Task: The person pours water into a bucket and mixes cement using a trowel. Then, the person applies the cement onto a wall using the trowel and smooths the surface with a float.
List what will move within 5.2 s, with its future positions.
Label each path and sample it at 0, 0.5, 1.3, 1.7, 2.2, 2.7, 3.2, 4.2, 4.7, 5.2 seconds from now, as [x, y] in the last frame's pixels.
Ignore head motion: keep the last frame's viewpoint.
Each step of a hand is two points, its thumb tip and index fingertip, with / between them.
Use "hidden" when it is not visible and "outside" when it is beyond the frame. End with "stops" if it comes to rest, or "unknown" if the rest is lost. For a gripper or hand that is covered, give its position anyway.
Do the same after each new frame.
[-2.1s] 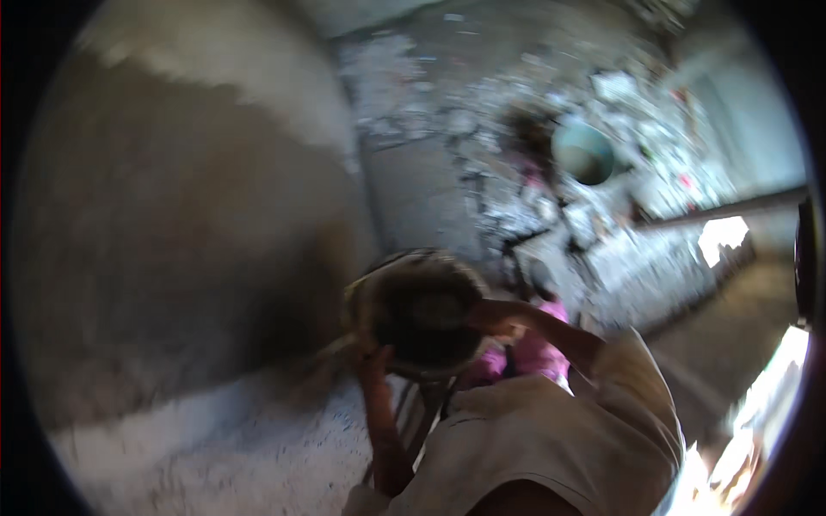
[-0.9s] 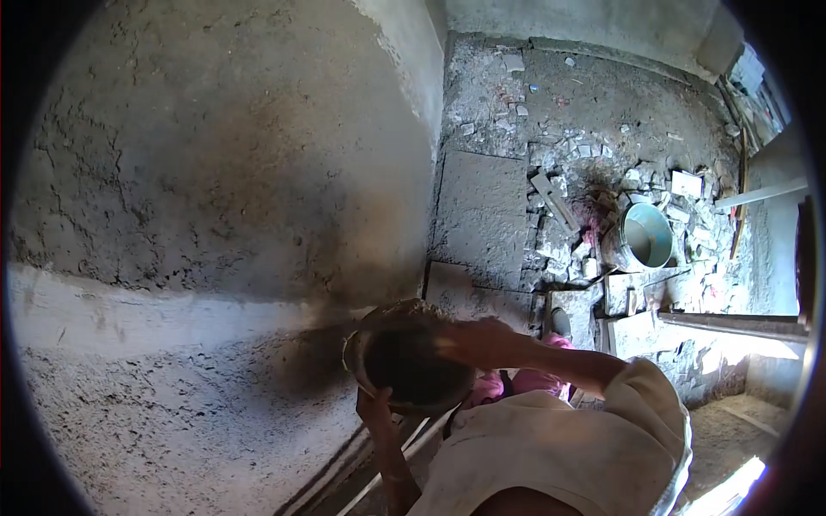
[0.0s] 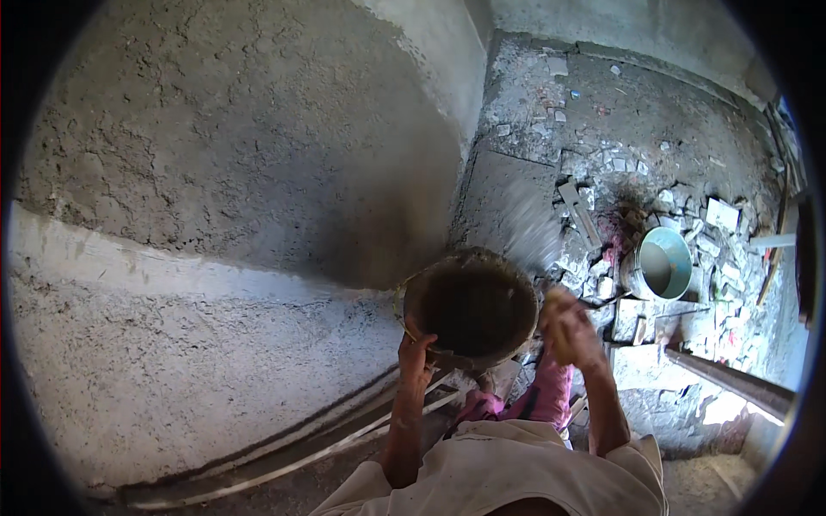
mortar bucket with yellow handle: [470, 310] [399, 337] [402, 336] [421, 332] [377, 339] [368, 367] [377, 353] [362, 357] [353, 369] [368, 365]
pointed trowel with wooden handle: [537, 252] [269, 215] [438, 322] [452, 347] [528, 232] [202, 304] [419, 335] [509, 154] [227, 382] [409, 362]
left hand: [433, 333]/[424, 323] [372, 375]/[367, 368] [368, 351]/[365, 342] [382, 344]/[377, 326] [349, 361]/[345, 354] [335, 387]/[330, 375] [347, 377]/[344, 366] [340, 389]/[332, 379] [332, 409]/[326, 400] [344, 389]/[340, 387]
right hand: [558, 302]/[550, 299] [274, 272]/[280, 257] [450, 342]/[459, 336] [463, 363]/[468, 375] [469, 291]/[490, 278] [231, 372]/[225, 338] [435, 358]/[445, 350] [424, 218]/[457, 206] [277, 429]/[273, 406] [422, 376]/[427, 370]

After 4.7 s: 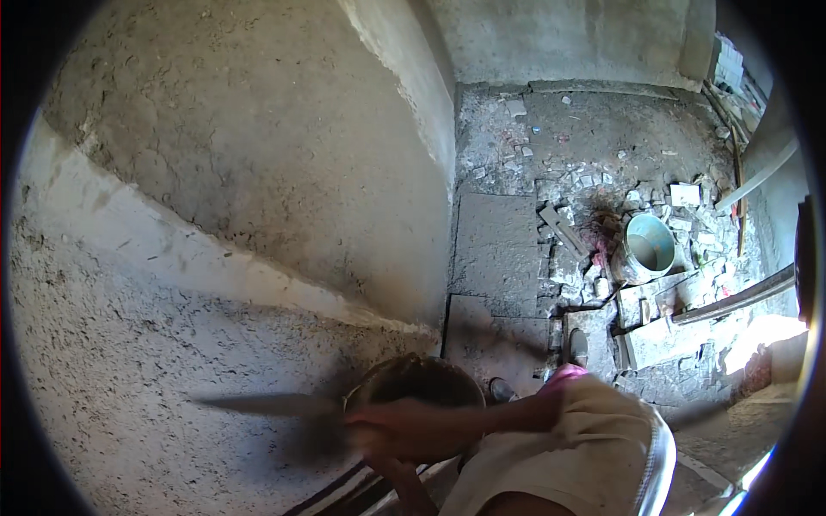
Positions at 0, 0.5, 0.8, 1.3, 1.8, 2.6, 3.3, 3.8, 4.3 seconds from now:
mortar bucket with yellow handle: [413, 390] [437, 372] [445, 357] [422, 374] [427, 374] [446, 357] [414, 359] [417, 402] [409, 390]
pointed trowel with wooden handle: [290, 406] [468, 368] [460, 382] [560, 227] [292, 311] [474, 373] [498, 264] [205, 364] [451, 359]
left hand: [397, 440]/[388, 431] [416, 405]/[410, 405] [414, 387]/[410, 385] [398, 409]/[391, 404] [398, 428]/[389, 419] [418, 386]/[405, 360] [386, 392]/[378, 384] [386, 433]/[378, 428] [383, 422]/[375, 416]
right hand: [371, 450]/[355, 427] [486, 377]/[488, 372] [487, 385]/[485, 393] [514, 289]/[527, 279] [346, 401]/[337, 369] [490, 380]/[488, 384] [531, 320]/[513, 313] [282, 406]/[276, 379] [478, 385]/[468, 364]

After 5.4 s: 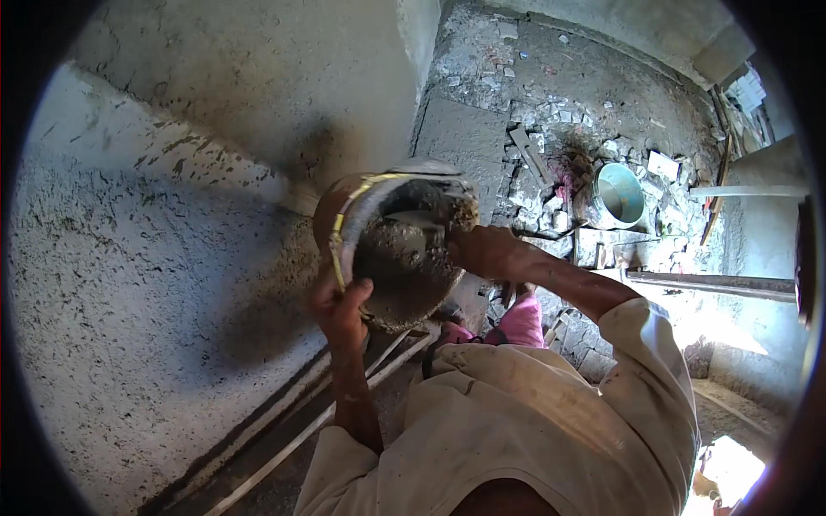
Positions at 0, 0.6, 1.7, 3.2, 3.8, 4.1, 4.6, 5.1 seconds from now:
mortar bucket with yellow handle: [398, 245] [395, 259] [371, 285] [339, 312] [352, 289] [384, 266] [362, 243] [366, 287]
pointed trowel with wooden handle: [426, 230] [415, 274] [241, 230] [283, 57] [398, 258] [409, 289] [451, 177] [208, 208]
left hand: [355, 279]/[347, 268] [350, 283]/[341, 269] [330, 341]/[318, 331] [317, 343]/[312, 343] [324, 329]/[317, 326] [356, 294]/[349, 290] [318, 279]/[312, 275] [327, 331]/[318, 324]
right hand: [465, 249]/[461, 242] [452, 296]/[443, 305] [287, 325]/[283, 297] [299, 168]/[304, 162] [419, 288]/[422, 275] [421, 299]/[422, 305] [483, 231]/[465, 229] [239, 254]/[238, 232]

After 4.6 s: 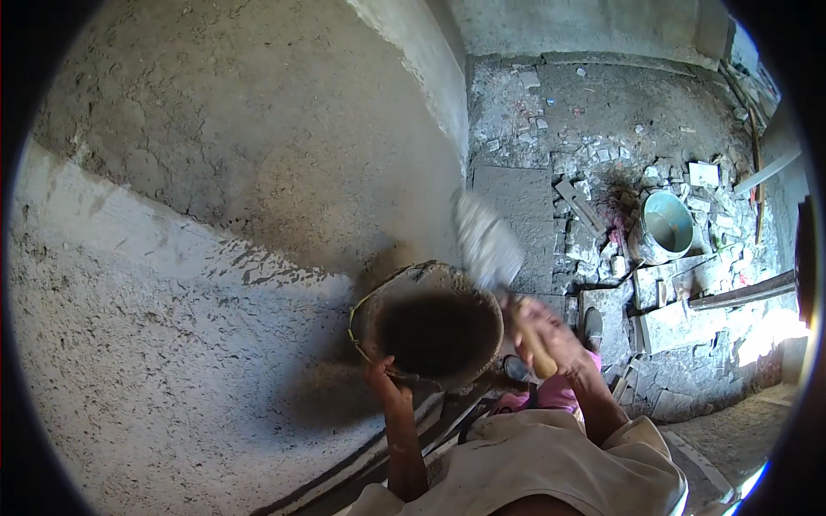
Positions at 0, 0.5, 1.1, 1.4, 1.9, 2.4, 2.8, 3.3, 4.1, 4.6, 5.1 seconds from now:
mortar bucket with yellow handle: [427, 326] [432, 365] [444, 342] [472, 326] [487, 272] [469, 264] [446, 248] [488, 151] [522, 146] [503, 162] [462, 219]
pointed trowel with wooden handle: [496, 264] [286, 306] [460, 325] [476, 357] [555, 181] [499, 84] [423, 134] [501, 170] [508, 178] [541, 122] [451, 43]
left hand: [389, 360]/[382, 356] [397, 405]/[389, 399] [416, 378]/[409, 368] [443, 353]/[436, 335] [451, 305]/[442, 297] [448, 294]/[441, 281] [416, 260]/[410, 258] [457, 166]/[448, 154] [482, 151]/[475, 136] [470, 173]/[457, 163] [449, 226]/[437, 217]
right hand: [528, 311]/[514, 310] [315, 344]/[312, 326] [487, 352]/[481, 331] [501, 375]/[489, 370] [591, 230]/[576, 225] [494, 93]/[499, 96] [438, 167]/[429, 161] [521, 191]/[519, 179] [543, 191]/[528, 208] [575, 137]/[555, 149] [438, 58]/[447, 58]

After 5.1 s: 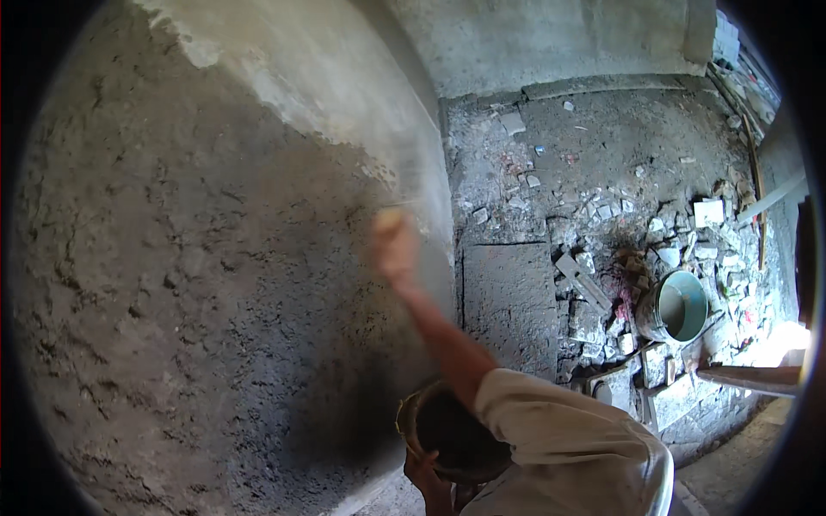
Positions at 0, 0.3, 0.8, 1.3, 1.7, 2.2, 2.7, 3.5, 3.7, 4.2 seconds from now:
mortar bucket with yellow handle: [452, 435] [446, 415] [438, 421] [441, 416] [455, 428] [511, 460] [532, 466] [467, 432] [453, 456] [452, 462]
pointed trowel with wooden handle: [407, 181] [369, 145] [353, 170] [502, 69] [227, 372] [513, 399] [505, 388] [494, 406] [569, 253] [217, 457]
left hand: [438, 452]/[423, 433] [422, 449]/[407, 436] [422, 453]/[410, 442] [417, 457]/[410, 449] [431, 478]/[416, 463] [481, 503]/[460, 485] [497, 506]/[479, 483] [437, 465]/[428, 460] [429, 492]/[414, 481] [434, 507]/[418, 500]
right hand: [390, 218]/[403, 210] [342, 193]/[342, 189] [357, 175]/[346, 188] [442, 107]/[444, 103] [292, 438]/[280, 401] [574, 438]/[564, 422] [557, 434]/[550, 415] [552, 442]/[527, 450] [567, 358]/[554, 341] outside/[240, 483]

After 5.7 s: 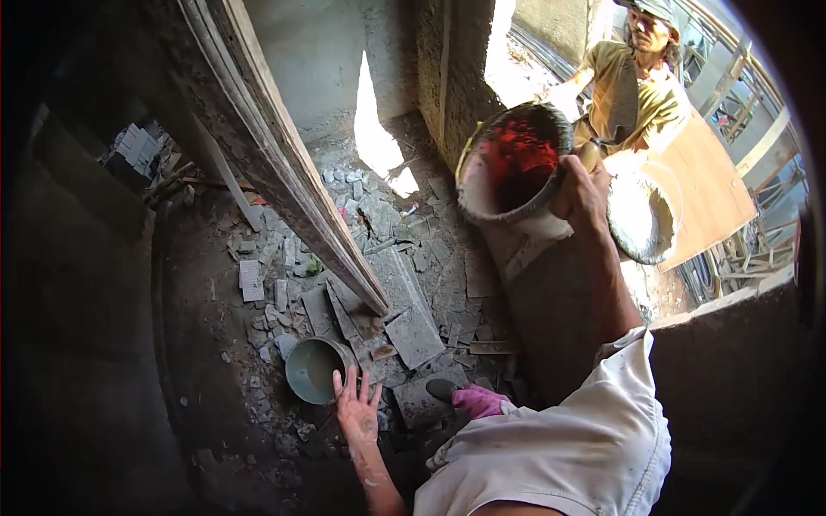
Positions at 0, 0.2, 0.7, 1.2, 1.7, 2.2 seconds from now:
mortar bucket with yellow handle: [515, 178] [540, 147] hidden hidden hidden hidden
pointed trowel with wooden handle: [583, 155] [586, 104] [514, 234] [330, 357] [321, 374] [321, 374]
left hand: [344, 393]/[336, 372] [335, 445]/[328, 434] [403, 498]/[393, 495] outside outside [458, 503]/[469, 493]
right hand: [565, 158]/[570, 158] [580, 98]/[583, 100] [518, 194]/[519, 197] [338, 388]/[338, 382] [392, 429]/[378, 424] [333, 409]/[324, 411]

